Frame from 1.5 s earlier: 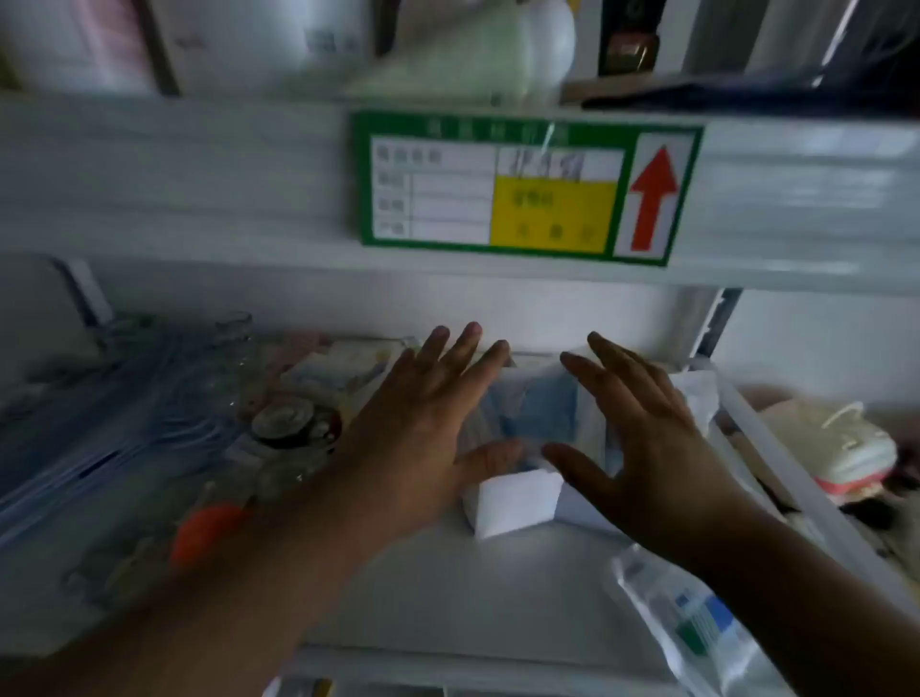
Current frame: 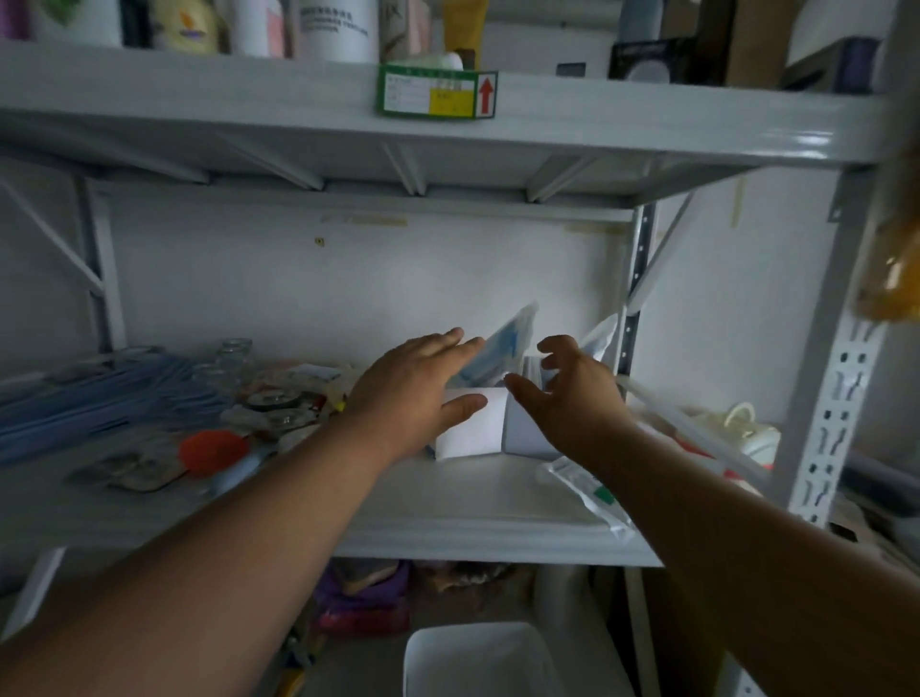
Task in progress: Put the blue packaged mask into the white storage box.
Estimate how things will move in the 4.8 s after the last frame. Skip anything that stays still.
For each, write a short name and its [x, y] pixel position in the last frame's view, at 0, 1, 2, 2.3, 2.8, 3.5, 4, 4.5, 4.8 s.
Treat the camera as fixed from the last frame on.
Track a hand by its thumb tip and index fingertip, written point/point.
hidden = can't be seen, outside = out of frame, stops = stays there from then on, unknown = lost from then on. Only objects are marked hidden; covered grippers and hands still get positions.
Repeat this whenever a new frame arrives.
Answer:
clear packet of blue masks: [496, 352] [485, 282] [506, 348] [465, 379] [469, 388] [467, 388] [451, 351] hidden hidden
clear packet of blue masks: [595, 342] [595, 342] [595, 342] [595, 342] [566, 360] [596, 311] [593, 380] [524, 438] [495, 440]
left hand: [484, 393]/[478, 329] [468, 360]/[454, 283] [494, 357]/[478, 310] [459, 391]/[433, 351] [462, 401]/[431, 366] [463, 398]/[434, 361] [455, 358]/[425, 324] [518, 411]/[492, 356] [474, 419]/[457, 375]
right hand: [503, 375]/[538, 345] [542, 269]/[527, 272] [548, 325]/[573, 294] [580, 350]/[631, 331] [580, 374]/[581, 374] [652, 293]/[676, 280] [635, 285]/[646, 295] [544, 342]/[555, 356] [497, 389]/[515, 392]

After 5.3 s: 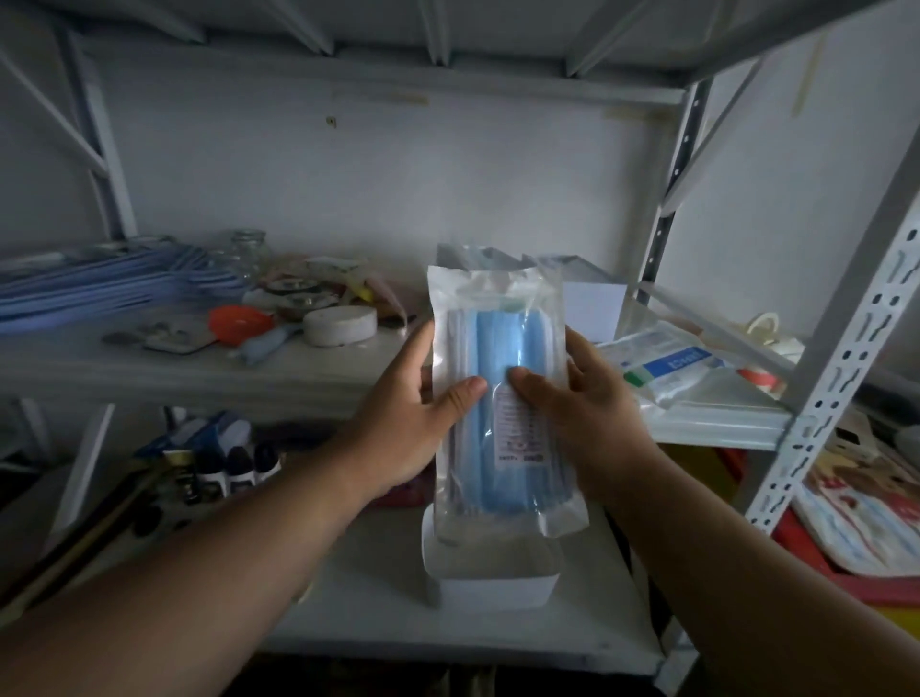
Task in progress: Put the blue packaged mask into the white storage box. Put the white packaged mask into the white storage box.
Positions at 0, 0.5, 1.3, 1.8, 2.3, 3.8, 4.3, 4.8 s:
clear packet of blue masks: [503, 404] [479, 547] [473, 490] [468, 515] [465, 523] [539, 545] stops
white mask packet with blue stripe: [661, 366] [661, 366] [661, 366] [661, 366] [661, 366] [661, 366] [669, 355] [653, 421]
left hand: [483, 376]/[462, 314] [458, 553]/[436, 461] [462, 501]/[451, 445] [459, 532]/[447, 486] [454, 546]/[443, 500] [622, 380]/[615, 319] [663, 367]/[649, 334] [653, 469]/[604, 376]
right hand: [516, 367]/[531, 326] [490, 517]/[516, 456] [482, 516]/[491, 458] [478, 542]/[488, 494] [476, 561]/[479, 508] [635, 406]/[645, 366] [694, 369]/[702, 381] [700, 450]/[712, 457]

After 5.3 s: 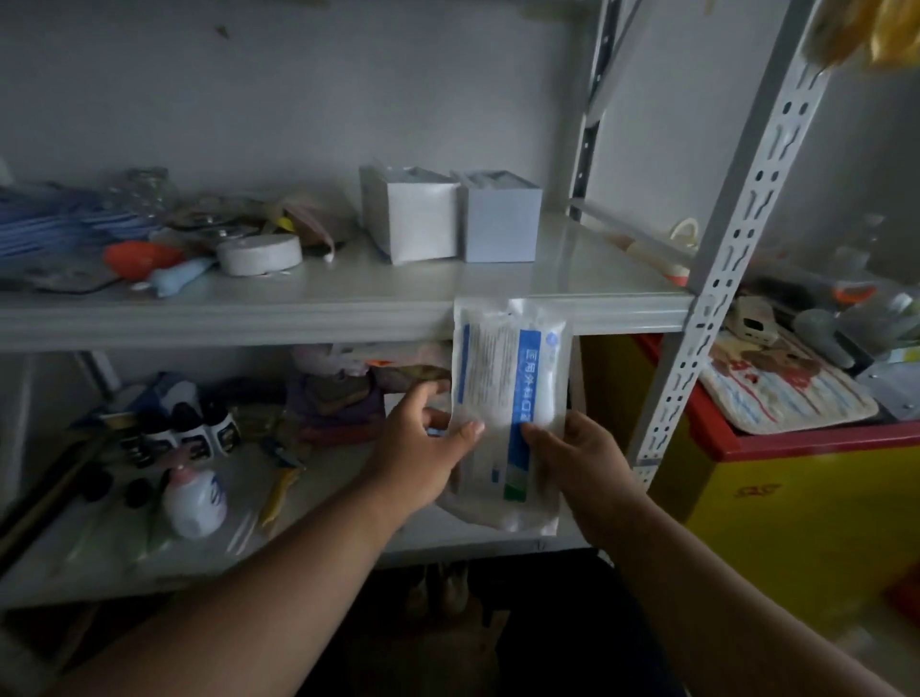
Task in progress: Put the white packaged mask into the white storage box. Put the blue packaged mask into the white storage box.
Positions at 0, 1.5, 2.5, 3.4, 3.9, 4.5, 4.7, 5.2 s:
white mask packet with blue stripe: [506, 414] [431, 466] [422, 443] stops
white cardboard mask box: [411, 214] [411, 214] [411, 214] [411, 214] [425, 218] [436, 217] [436, 210] [434, 174]
left hand: [480, 425]/[457, 387] [400, 462]/[399, 446] [406, 471]/[388, 423] [405, 233]/[390, 196] [421, 162]/[397, 166] [424, 173]/[430, 199] [422, 181]/[429, 205] [426, 217]/[392, 165]
right hand: [523, 425]/[528, 421] [439, 460]/[444, 455] [425, 469]/[434, 442] [428, 256]/[436, 231] [441, 178]/[459, 192] [456, 171]/[460, 211] [454, 177]/[453, 210] [455, 200]/[451, 204]

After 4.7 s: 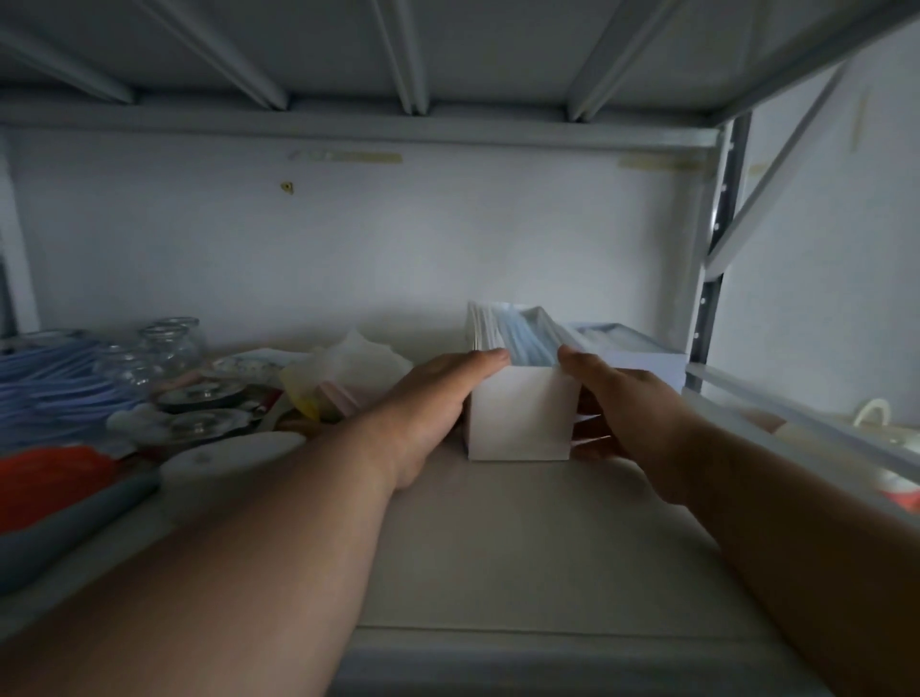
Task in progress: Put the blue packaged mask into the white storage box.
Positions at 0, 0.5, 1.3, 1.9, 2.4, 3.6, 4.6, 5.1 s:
white cardboard mask box: [519, 385] [518, 337] [554, 355] [544, 343] [533, 319] [513, 335] [520, 341] [530, 339]
bunch of white masks in clear wrappers: [486, 331] [492, 324] [534, 343] [505, 346] [490, 332] [485, 351] [481, 350] [496, 350]
left hand: [511, 359]/[514, 385] [513, 409]/[462, 328] [512, 412]/[497, 349] [497, 406]/[506, 357] [488, 397]/[501, 360] [482, 385]/[484, 357] [505, 391]/[473, 333] [480, 382]/[479, 343]
right hand: [558, 349]/[550, 392] [560, 385]/[550, 387] [528, 407]/[572, 342] [501, 418]/[601, 296] [504, 412]/[625, 281] [525, 400]/[575, 320] [518, 417]/[565, 345] [533, 397]/[569, 342]

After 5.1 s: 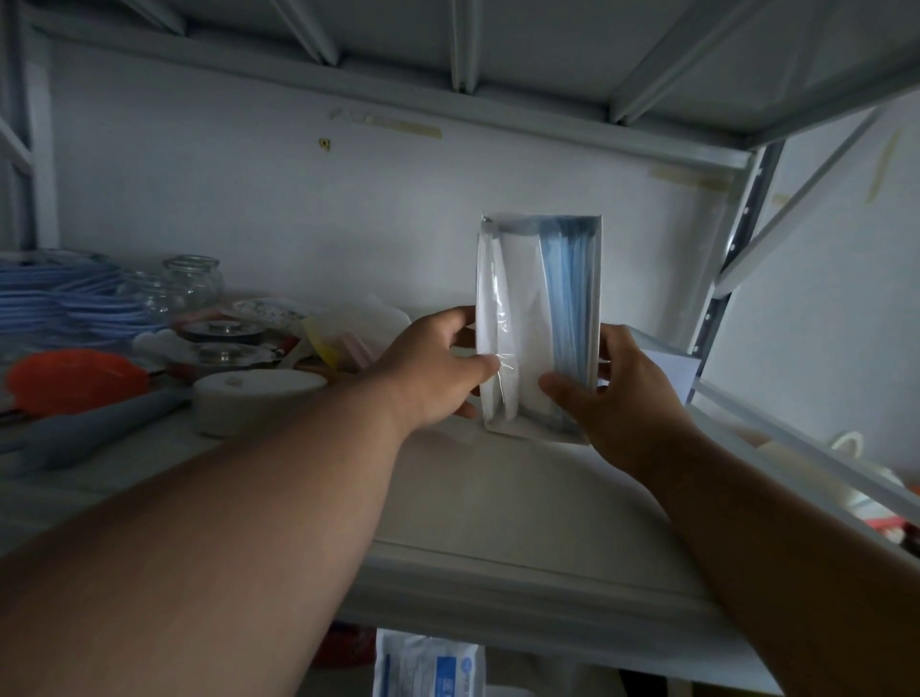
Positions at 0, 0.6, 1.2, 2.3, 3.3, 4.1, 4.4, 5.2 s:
white cardboard mask box: [539, 328] [544, 327] [525, 323] [522, 324] [513, 324] [510, 323] [521, 323] [537, 315]
bunch of white masks in clear wrappers: [513, 328] [510, 323] [496, 320] [489, 321] [483, 324] [477, 324] [480, 323] [495, 313]
left hand: [494, 355]/[497, 319] [513, 344]/[489, 301] [528, 349]/[481, 299] [523, 363]/[494, 309] [515, 363]/[492, 320] [527, 359]/[480, 303] [490, 361]/[495, 326] [500, 338]/[482, 291]
right hand: [542, 375]/[582, 331] [523, 403]/[570, 331] [525, 395]/[568, 332] [522, 399]/[565, 336] [520, 397]/[564, 335] [517, 396]/[564, 334] [535, 379]/[576, 330] [551, 354]/[577, 334]

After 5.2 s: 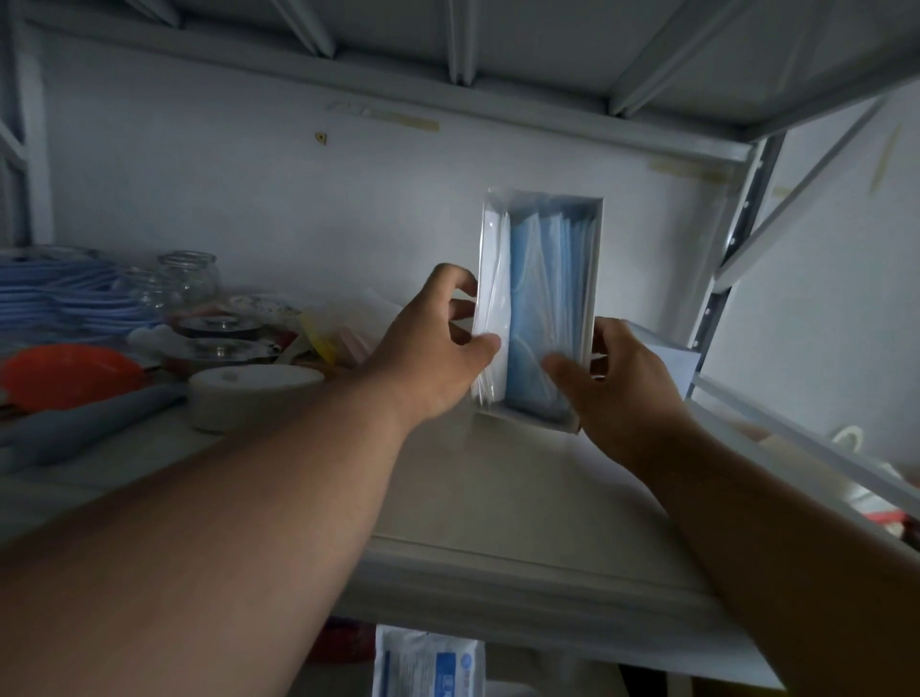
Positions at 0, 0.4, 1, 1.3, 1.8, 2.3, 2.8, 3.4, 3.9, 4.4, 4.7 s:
white cardboard mask box: [536, 309] [539, 310] [534, 311] [522, 312] [521, 309] [574, 308] [543, 375] stops
bunch of white masks in clear wrappers: [493, 306] [498, 300] [497, 300] [490, 303] [487, 307] [495, 274] [505, 286] [539, 352] [569, 473] outside [441, 678]
left hand: [499, 332]/[480, 284] [495, 327]/[485, 247] [498, 329]/[491, 238] [509, 338]/[472, 269] [503, 313]/[450, 337] [461, 269]/[441, 308] [482, 267]/[459, 304] [549, 363]/[537, 334] [532, 495]/[519, 455] outside outside
right hand: [550, 348]/[577, 327] [549, 346]/[573, 329] [543, 348]/[569, 331] [534, 349]/[563, 328] [540, 342]/[568, 325] [582, 317]/[651, 281] [574, 313]/[568, 315] [549, 337]/[580, 341] [589, 495]/[588, 452] outside outside

